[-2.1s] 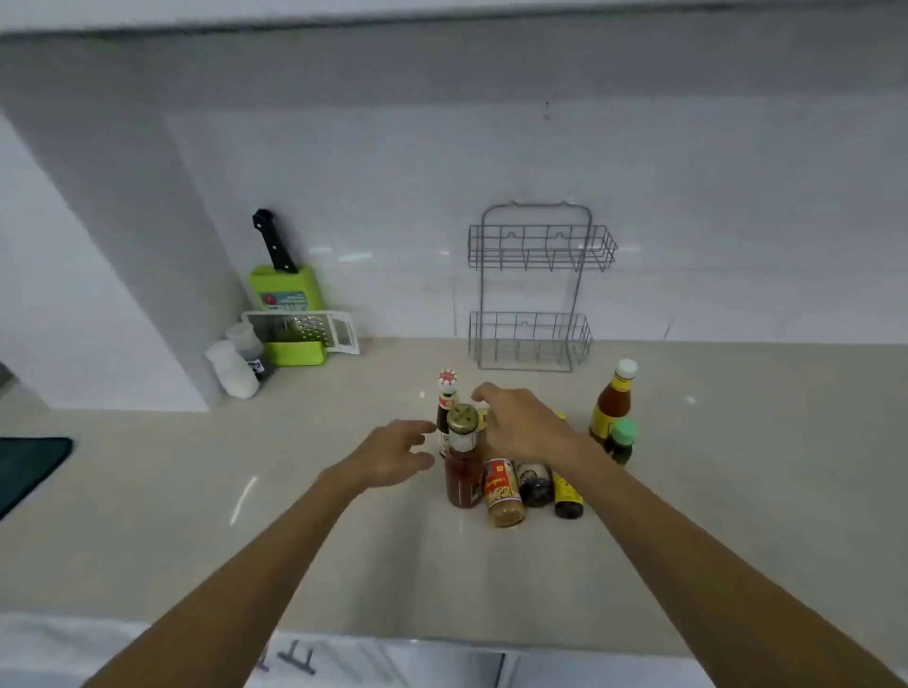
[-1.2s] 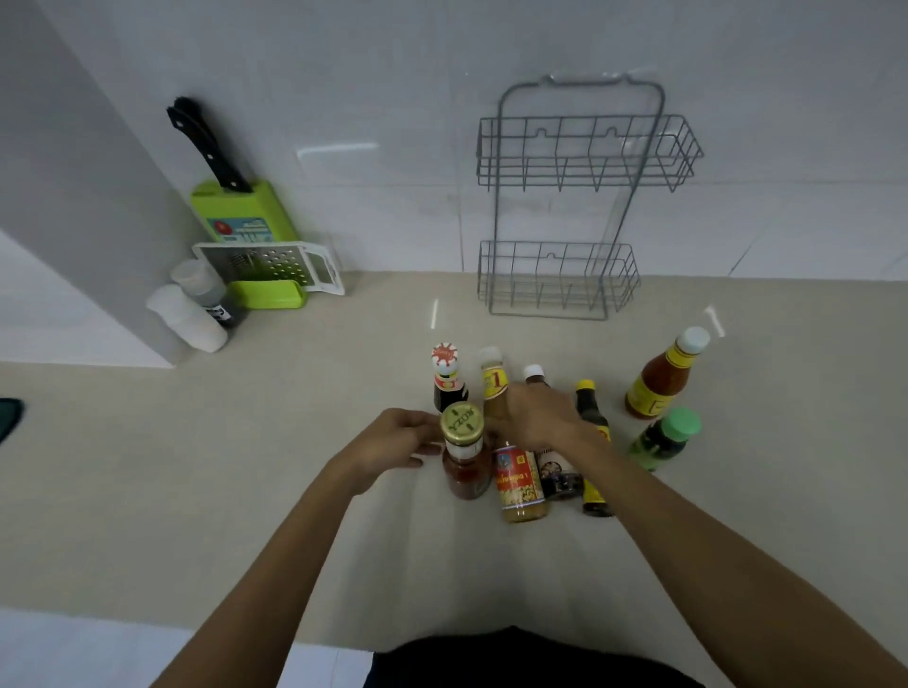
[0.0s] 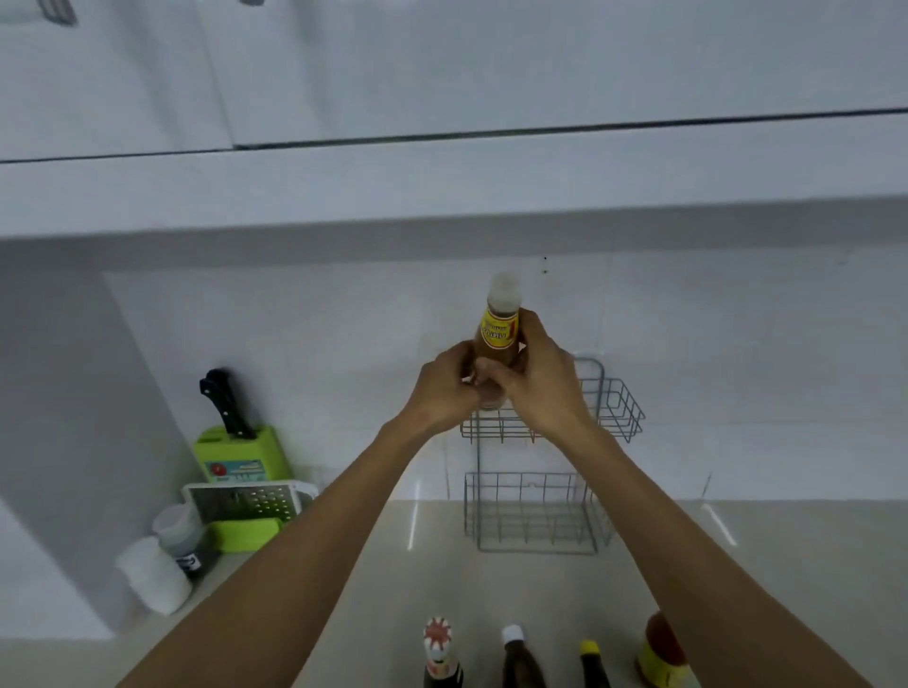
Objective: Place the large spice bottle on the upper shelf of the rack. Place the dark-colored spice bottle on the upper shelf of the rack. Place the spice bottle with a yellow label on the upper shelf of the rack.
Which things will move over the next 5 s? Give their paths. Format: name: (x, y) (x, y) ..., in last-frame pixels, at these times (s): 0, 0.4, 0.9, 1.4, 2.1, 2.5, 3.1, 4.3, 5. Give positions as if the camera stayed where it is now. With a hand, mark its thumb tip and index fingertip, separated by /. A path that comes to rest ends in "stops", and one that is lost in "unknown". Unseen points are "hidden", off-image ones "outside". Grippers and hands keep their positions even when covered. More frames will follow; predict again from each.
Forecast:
large tan sauce bottle with red label: (497, 348) (480, 359) stops
dark sauce bottle with white cap: (521, 670) (521, 670) (521, 670) (521, 670) (554, 598) (539, 435) (519, 367) stops
dark bottle with yellow label and yellow cap: (593, 671) (593, 671) (593, 671) (593, 671) (593, 671) (593, 671) (593, 671) outside (573, 469)
left hand: (501, 389)/(493, 357) (491, 382)/(475, 375) (493, 392)/(464, 375) (520, 564)/(515, 541) (543, 627)/(535, 599) (551, 496)/(532, 475) (497, 401)/(496, 404) (560, 620)/(566, 608) (576, 514)/(569, 494)
right hand: (479, 363)/(497, 318) (472, 355)/(484, 332) (484, 360)/(502, 337) (522, 627)/(539, 611) (546, 594)/(548, 560) (512, 461)/(533, 440) (508, 387)/(521, 366) outside (557, 480)/(581, 460)

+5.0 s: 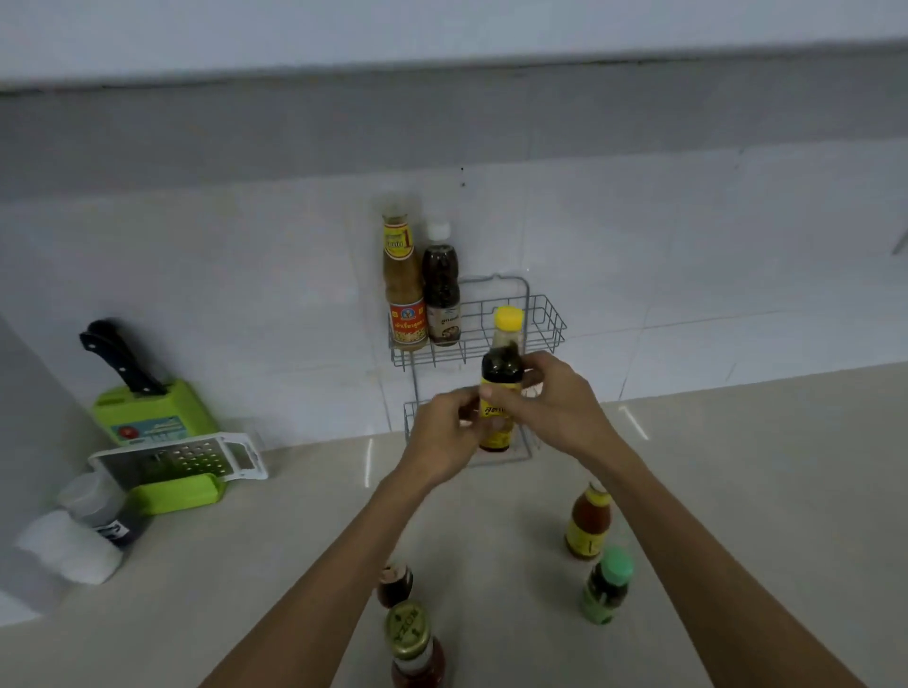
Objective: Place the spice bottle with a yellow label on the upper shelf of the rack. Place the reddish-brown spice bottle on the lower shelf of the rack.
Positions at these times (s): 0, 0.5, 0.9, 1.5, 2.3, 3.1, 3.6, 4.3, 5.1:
dark bottle with yellow label and yellow cap: (501, 380) (484, 272) (474, 281) stops
reddish-brown sauce bottle with gold lid: (414, 650) (414, 650) (414, 650) (414, 650) (416, 666) (478, 584) (475, 620) (457, 605) (455, 591)
left hand: (503, 418)/(497, 401) (452, 335)/(455, 328) (456, 337)/(456, 324) (447, 371)/(439, 343) (337, 664)/(358, 595) (501, 604)/(497, 598) (501, 631)/(509, 612) (485, 608)/(486, 605) (494, 560)/(488, 566)
right hand: (483, 388)/(506, 368) (466, 279)/(491, 278) (469, 308)/(484, 292) (472, 341)/(488, 307) (382, 620)/(384, 591) (442, 583)/(500, 549) (447, 541)/(492, 527) (426, 567)/(477, 527) (455, 486)/(496, 506)

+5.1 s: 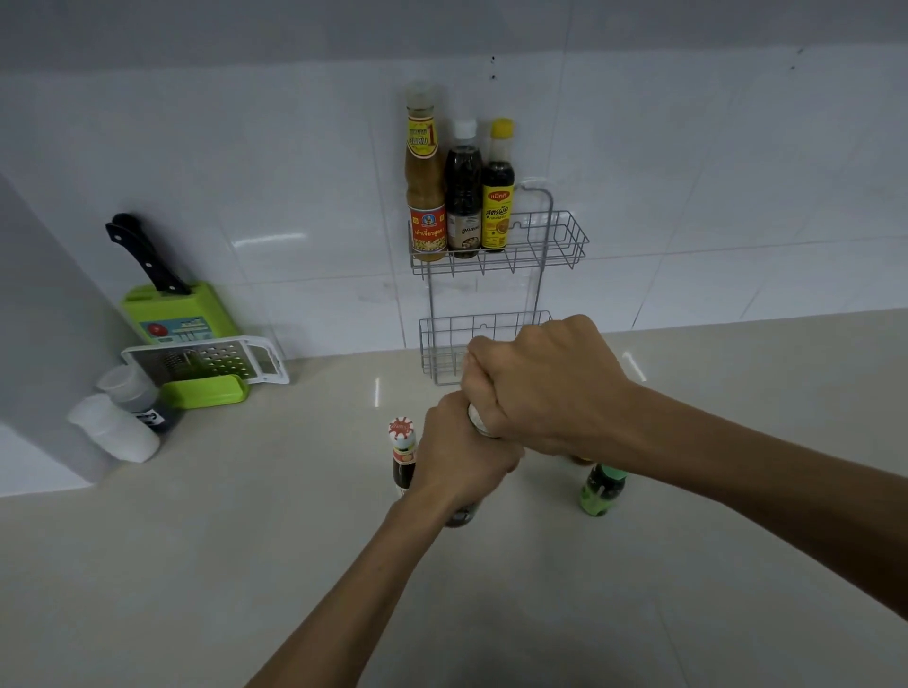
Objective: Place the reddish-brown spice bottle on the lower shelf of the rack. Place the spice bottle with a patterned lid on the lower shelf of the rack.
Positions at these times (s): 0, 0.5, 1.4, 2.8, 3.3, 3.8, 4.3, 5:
reddish-brown sauce bottle with gold lid: (470, 461) (489, 457) (469, 322) (435, 315) stops
dark bottle with red-and-white patterned lid: (404, 457) (404, 457) (404, 457) (404, 457) (404, 457) (414, 459) (453, 425) (471, 418)
left hand: (507, 437)/(502, 441) (519, 446)/(517, 440) (485, 364)/(472, 323) (405, 350)/(410, 318) (365, 438)/(380, 383) (442, 472)/(436, 456) (479, 454)/(477, 433) (500, 432)/(493, 416)
right hand: (478, 357)/(514, 379) (484, 342)/(511, 364) (447, 327)/(461, 308) (431, 320)/(447, 304) (414, 390)/(415, 386) (406, 427)/(418, 419) (477, 319)/(513, 358) (498, 327)/(527, 359)

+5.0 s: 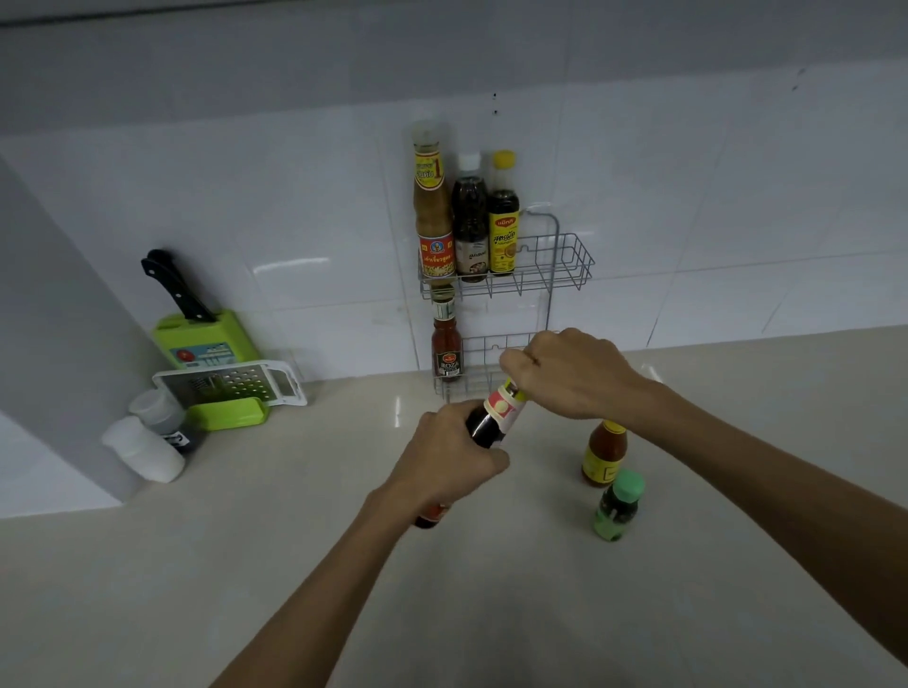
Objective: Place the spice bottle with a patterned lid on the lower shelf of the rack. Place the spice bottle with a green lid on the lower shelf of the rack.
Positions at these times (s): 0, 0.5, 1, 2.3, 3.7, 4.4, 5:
dark bottle with red-and-white patterned lid: (474, 440) (467, 431) (488, 429) (474, 344) (474, 336) stops
small bottle with green lid: (617, 506) (617, 506) (617, 506) (617, 506) (617, 506) (574, 481) (539, 440)
left hand: (504, 454)/(496, 438) (496, 447)/(493, 430) (539, 427)/(510, 401) (436, 370)/(451, 352) (552, 451)/(550, 418) (601, 514)/(584, 483) (546, 482)/(552, 459)
right hand: (500, 351)/(529, 382) (476, 338)/(513, 373) (485, 328)/(518, 361) (465, 336)/(476, 327) (585, 427)/(595, 432) (556, 464)/(595, 476) (537, 433)/(563, 428)

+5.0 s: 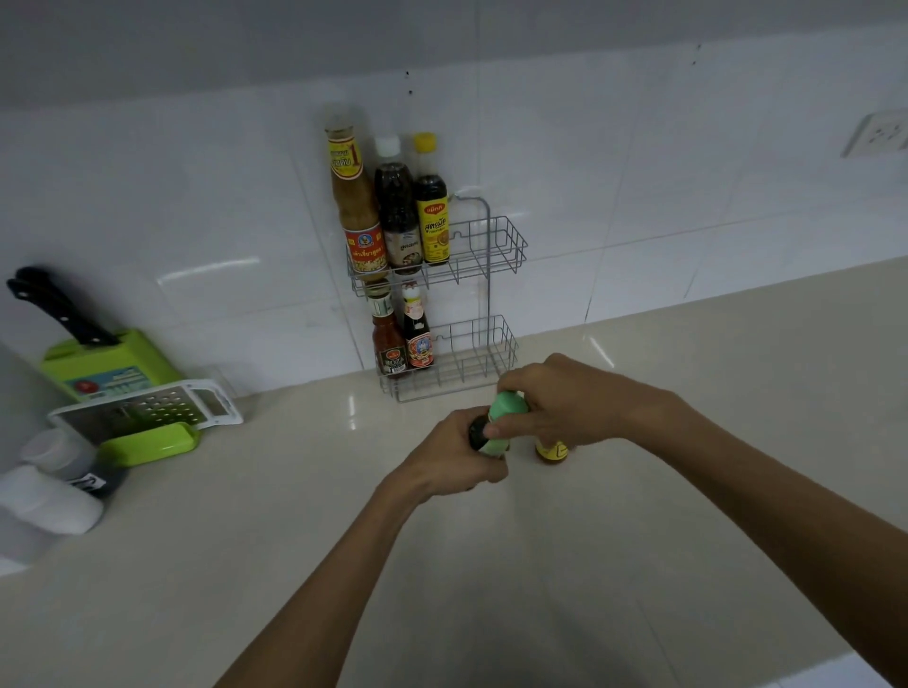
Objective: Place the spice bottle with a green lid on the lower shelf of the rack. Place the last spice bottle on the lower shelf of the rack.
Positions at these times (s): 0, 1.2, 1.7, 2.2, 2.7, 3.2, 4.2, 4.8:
small bottle with green lid: (490, 431) (488, 455) (504, 406) (475, 377) (448, 329) (442, 331) stops
orange-red sauce bottle with white cap: (552, 447) (552, 447) (552, 447) (552, 447) (552, 447) (552, 447) (535, 448) (481, 441)
left hand: (500, 473)/(504, 449) (509, 494)/(515, 474) (553, 426)/(521, 395) (492, 405)/(477, 377) (441, 367)/(426, 338) (409, 365)/(418, 342) (549, 466)/(531, 424) (507, 482)/(514, 453)
right hand: (486, 426)/(512, 416) (466, 386)/(496, 390) (494, 345)/(520, 359) (434, 326)/(492, 341) (439, 327)/(453, 318) (436, 330)/(444, 321) (527, 405)/(543, 405) (494, 353)/(555, 374)

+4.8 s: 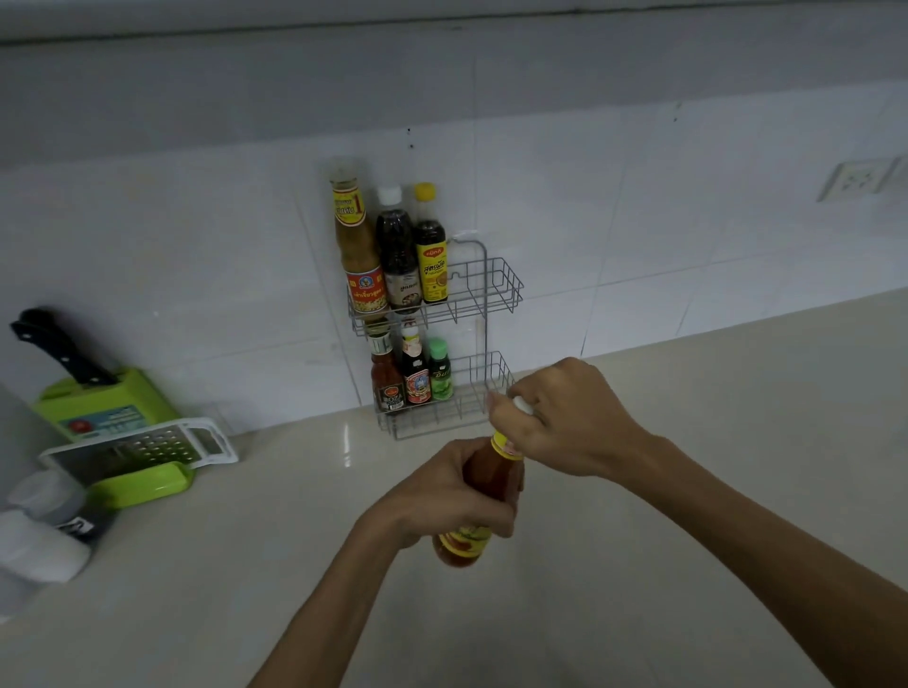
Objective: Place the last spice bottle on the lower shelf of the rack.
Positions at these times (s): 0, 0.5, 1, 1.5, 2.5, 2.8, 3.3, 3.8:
orange-red sauce bottle with white cap: (481, 487) (483, 485) (479, 475) (480, 482) (492, 443) (474, 396) (481, 361) (466, 368)
left hand: (508, 530)/(514, 500) (527, 512)/(520, 479) (518, 509)/(509, 478) (518, 517)/(515, 486) (509, 502)/(492, 447) (496, 457)/(478, 416) (453, 409)/(447, 384) (432, 397)/(433, 384)
right hand: (493, 399)/(554, 420) (496, 377)/(539, 415) (480, 374)/(526, 413) (465, 380)/(522, 407) (492, 340)/(533, 371) (448, 385)/(485, 367) (472, 357)/(482, 349) (454, 355)/(469, 354)

